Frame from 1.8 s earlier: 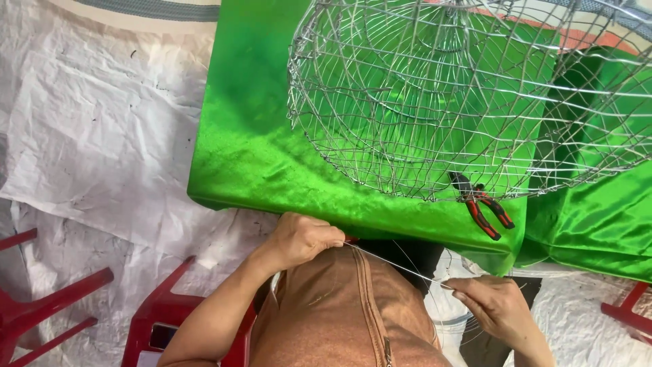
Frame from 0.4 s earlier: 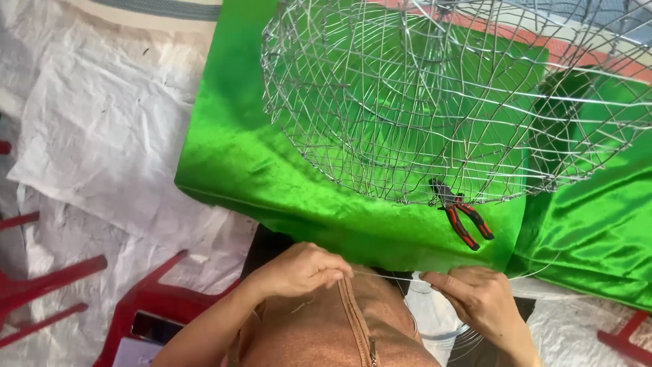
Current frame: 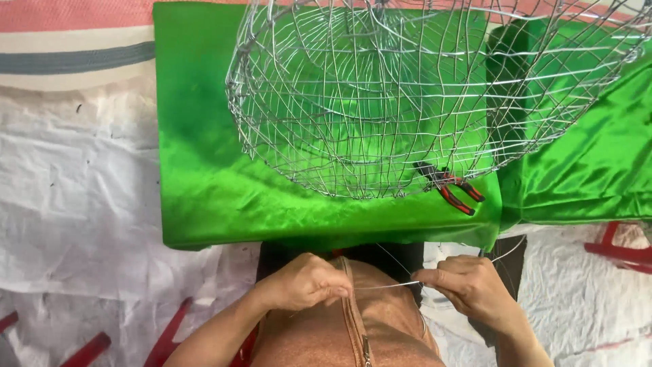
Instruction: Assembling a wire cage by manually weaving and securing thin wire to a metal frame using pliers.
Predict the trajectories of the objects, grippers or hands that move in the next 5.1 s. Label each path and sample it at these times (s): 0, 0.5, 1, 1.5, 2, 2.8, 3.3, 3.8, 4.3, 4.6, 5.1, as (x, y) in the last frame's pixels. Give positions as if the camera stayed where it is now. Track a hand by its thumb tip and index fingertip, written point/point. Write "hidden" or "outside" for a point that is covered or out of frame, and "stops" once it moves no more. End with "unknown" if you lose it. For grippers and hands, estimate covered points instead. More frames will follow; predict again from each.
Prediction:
large wire mesh cage: (407, 90) (407, 90) (407, 90) (407, 90) (407, 90) (405, 87) (405, 87) (410, 82) (415, 72) (416, 75) (407, 77)
thin silver wire strand: (416, 282) (430, 268) (436, 261) (511, 235) (522, 212) (499, 206) (477, 213) (477, 210) (459, 207) (448, 188) (480, 206)
left hand: (352, 294)/(334, 303) (351, 273)/(353, 282) (366, 258)/(348, 268) (370, 209)/(366, 185) (361, 182)/(364, 160) (371, 168)/(376, 155) (330, 170)/(321, 161) (344, 188)/(317, 170) (349, 173)/(328, 144) (355, 182)/(335, 147) (355, 172)/(334, 154)
right hand: (429, 280)/(416, 274) (456, 265)/(435, 259) (456, 263)/(440, 255) (535, 235)/(519, 238) (539, 217)/(531, 210) (514, 213)/(506, 204) (490, 226)/(485, 210) (497, 224)/(487, 206) (477, 223)/(466, 200) (463, 198)/(454, 185) (491, 214)/(487, 201)

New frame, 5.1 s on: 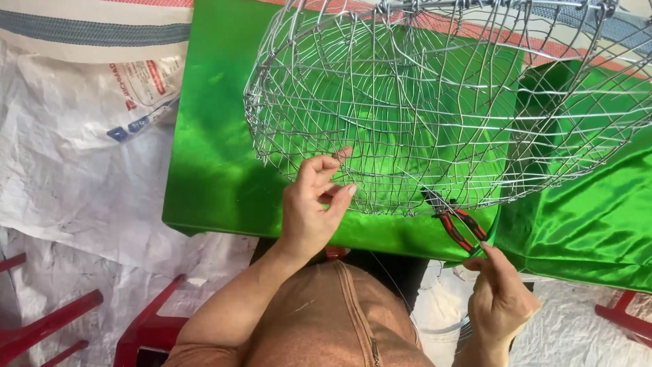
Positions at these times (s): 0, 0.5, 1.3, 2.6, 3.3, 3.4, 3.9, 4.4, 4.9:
large wire mesh cage: (428, 102) (434, 100) (420, 96) (449, 129) (439, 126) (438, 125) (445, 127) (450, 127) (438, 127)
thin silver wire strand: (480, 247) (477, 243) (486, 236) (584, 204) (617, 240) (594, 270) (534, 260) (523, 246) (508, 233)
left hand: (355, 188)/(336, 166) (330, 205)/(345, 149) (354, 180)/(359, 160) (376, 221)/(384, 198) (376, 210)/(392, 203) (376, 208)/(395, 199) (385, 213)/(391, 176) (384, 223)/(404, 187) (381, 225)/(400, 198)
right hand: (490, 257)/(488, 244) (486, 254)/(484, 240) (498, 252)/(493, 235) (609, 199)/(601, 193) outside/(640, 227) (632, 284)/(607, 268) (554, 265)/(539, 256) (545, 250)/(529, 243) (528, 236)/(518, 227)

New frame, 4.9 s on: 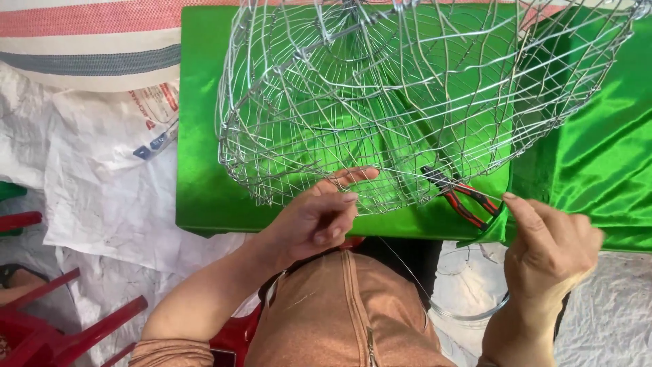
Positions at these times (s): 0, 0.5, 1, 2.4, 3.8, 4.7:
large wire mesh cage: (402, 97) (400, 93) (384, 91) (388, 93) (372, 91) (364, 93)
thin silver wire strand: (504, 200) (548, 149) (461, 151) (420, 166) (422, 159) (417, 149)
left hand: (355, 203)/(379, 175) (354, 191)/(374, 170) (344, 183)/(361, 173) (349, 199)/(367, 172) (349, 209)/(363, 169) (335, 184)/(351, 168)
right hand: (526, 201)/(513, 193) (618, 163)/(558, 142) (508, 154)/(474, 120) (474, 153)/(426, 161) (433, 149)/(407, 155) (433, 133)/(403, 141)

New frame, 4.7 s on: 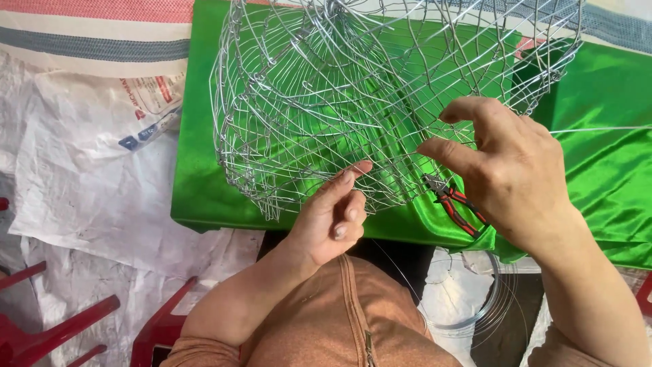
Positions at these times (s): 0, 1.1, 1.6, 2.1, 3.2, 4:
large wire mesh cage: (387, 94) (388, 98) (389, 102) (375, 99) (359, 106) (373, 103)
thin silver wire strand: (438, 149) (438, 146) (443, 148) (435, 147) (388, 160) (413, 154)
left hand: (351, 180)/(367, 166) (363, 169)/(370, 168) (371, 176)/(376, 166) (364, 179)/(373, 167) (354, 169)/(361, 165) (360, 180)/(360, 170)
right hand: (454, 135)/(425, 141) (446, 135)/(423, 148) (463, 142)/(433, 153) (445, 137)/(418, 142) (379, 162)/(376, 160) (405, 146)/(399, 153)

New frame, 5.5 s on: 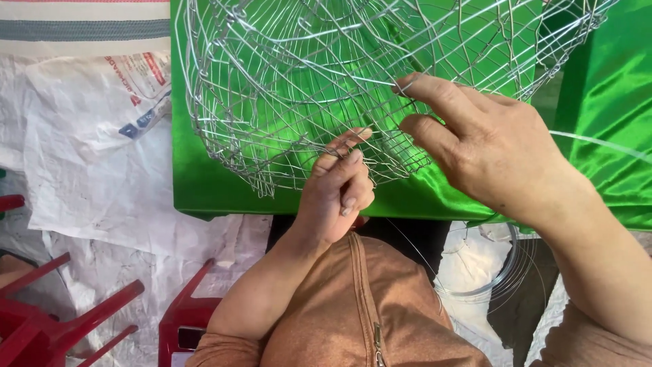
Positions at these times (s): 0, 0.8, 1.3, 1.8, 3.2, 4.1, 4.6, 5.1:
large wire mesh cage: (377, 73) (371, 73) (377, 72) (369, 75) (374, 77) (395, 70) stops
thin silver wire strand: (428, 126) (424, 117) (430, 116) (436, 108) (446, 103) (444, 124) (437, 128) (412, 134)
left hand: (359, 158)/(370, 137) (357, 164)/(367, 143) (359, 172)/(371, 143) (357, 167)/(367, 133) (353, 145)/(365, 141) (361, 143)/(359, 160) (366, 164)/(357, 173) (367, 159)/(372, 149)
right hand: (423, 131)/(416, 124) (410, 96)/(399, 125) (412, 106)/(414, 122) (440, 92)/(449, 105) (486, 67)/(459, 101) (449, 102)/(470, 134) (435, 118)/(470, 116) (385, 123)/(386, 146)

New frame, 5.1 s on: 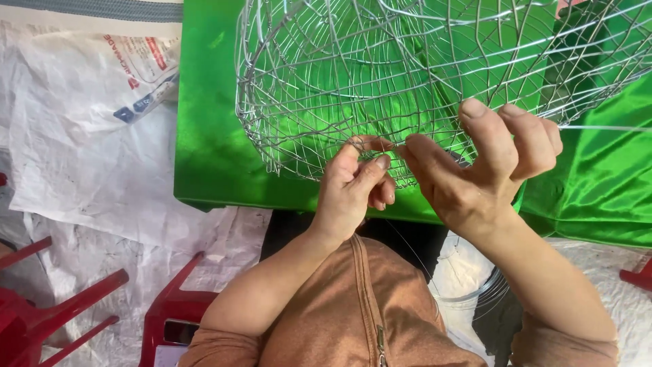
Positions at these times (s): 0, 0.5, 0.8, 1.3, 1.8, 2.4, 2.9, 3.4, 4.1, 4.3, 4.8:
large wire mesh cage: (428, 71) (425, 75) (423, 78) (428, 79) (437, 84) (428, 81) (421, 81) stops
thin silver wire strand: (438, 137) (434, 138) (437, 143) (493, 132) (514, 133) (456, 135) (458, 133) (448, 135) (441, 137) (440, 136) (469, 140)
left hand: (386, 159)/(391, 150) (397, 161)/(397, 159) (395, 156)/(397, 162) (382, 135)/(381, 150) (377, 143)/(376, 142) (381, 153)/(381, 156) (385, 145)/(380, 152) (382, 139)/(374, 150) (378, 141)/(377, 147) (379, 140)/(377, 148) (367, 155)/(378, 141)
right hand: (416, 123)/(414, 147) (420, 109)/(413, 140) (419, 117)/(413, 147) (539, 119)/(548, 123) (517, 124)/(533, 129) (461, 119)/(488, 152) (459, 118)/(486, 144) (449, 122)/(494, 161) (443, 122)/(488, 163) (443, 121)/(488, 163) (476, 133)/(482, 147)

